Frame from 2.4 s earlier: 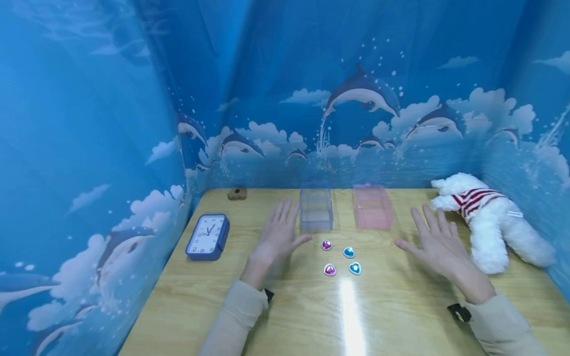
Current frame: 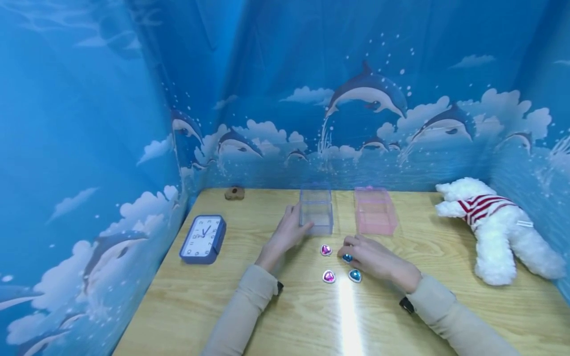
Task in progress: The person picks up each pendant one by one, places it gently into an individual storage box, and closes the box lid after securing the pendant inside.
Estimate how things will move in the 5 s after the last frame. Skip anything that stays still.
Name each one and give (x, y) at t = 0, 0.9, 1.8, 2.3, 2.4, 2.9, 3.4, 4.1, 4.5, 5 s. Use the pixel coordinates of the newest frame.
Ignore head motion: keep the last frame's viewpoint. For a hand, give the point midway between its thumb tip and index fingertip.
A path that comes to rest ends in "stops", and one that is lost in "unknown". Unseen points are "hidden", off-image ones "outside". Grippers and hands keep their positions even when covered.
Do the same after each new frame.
blue gem pendant: (347, 257) (339, 231) (322, 212) (315, 210) (314, 211) (310, 212) (307, 217) stops
right hand: (344, 261) (335, 235) (317, 215) (309, 214) (308, 214) (306, 215) (307, 213) (323, 214) (337, 237) (345, 268)

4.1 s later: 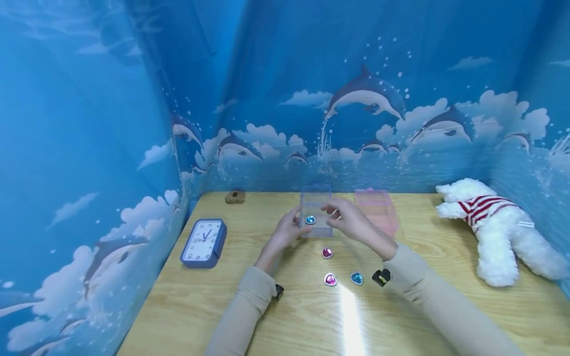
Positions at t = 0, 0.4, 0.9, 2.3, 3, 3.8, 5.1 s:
blue gem pendant: (357, 278) (357, 278) (357, 278) (348, 256) (328, 221) (320, 217) (326, 227)
right hand: (323, 217) (337, 239) (346, 270) (345, 259) (325, 225) (317, 220) (359, 193)

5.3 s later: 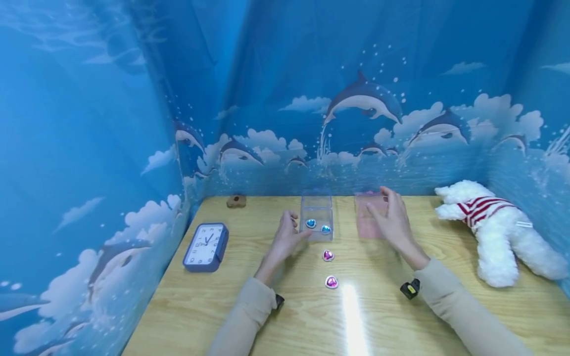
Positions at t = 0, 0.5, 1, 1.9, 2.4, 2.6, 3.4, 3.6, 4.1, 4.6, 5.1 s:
pink gem pendant: (328, 255) (328, 255) (328, 255) (328, 256) (328, 255) (329, 253) hidden hidden hidden hidden (357, 226)
left hand: (304, 224) (330, 243) (332, 258) (330, 260) (327, 262) (332, 256) (356, 223) (356, 219) stops
right hand: (374, 196) (387, 210) (384, 214) (382, 217) (382, 218) (383, 218) (379, 219) stops

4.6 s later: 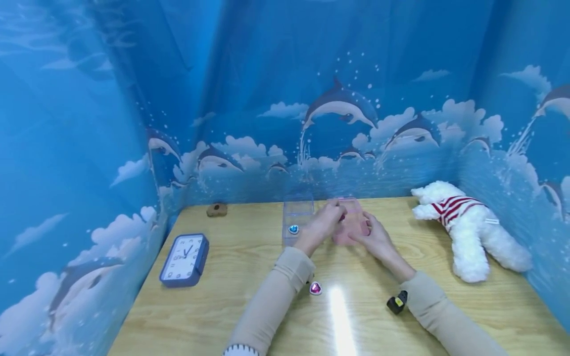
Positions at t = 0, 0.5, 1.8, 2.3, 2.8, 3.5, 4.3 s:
pink gem pendant: (315, 288) (315, 288) (315, 287) (317, 284) (321, 273) (332, 248) (342, 226)
left hand: (343, 220) (340, 219) (321, 291) (319, 289) (324, 275) (335, 248) (346, 227)

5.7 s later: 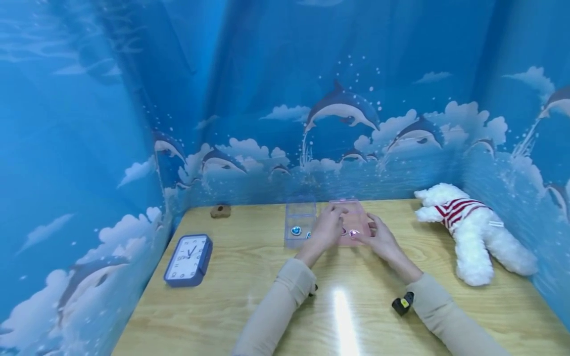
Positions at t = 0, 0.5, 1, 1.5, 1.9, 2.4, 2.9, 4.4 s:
left hand: (345, 215) (332, 201) (333, 202) (334, 201) (339, 207) (340, 215) (338, 207) (284, 203)
right hand: (362, 222) (367, 198) (367, 198) (365, 200) (365, 206) (365, 210) (367, 203) (315, 203)

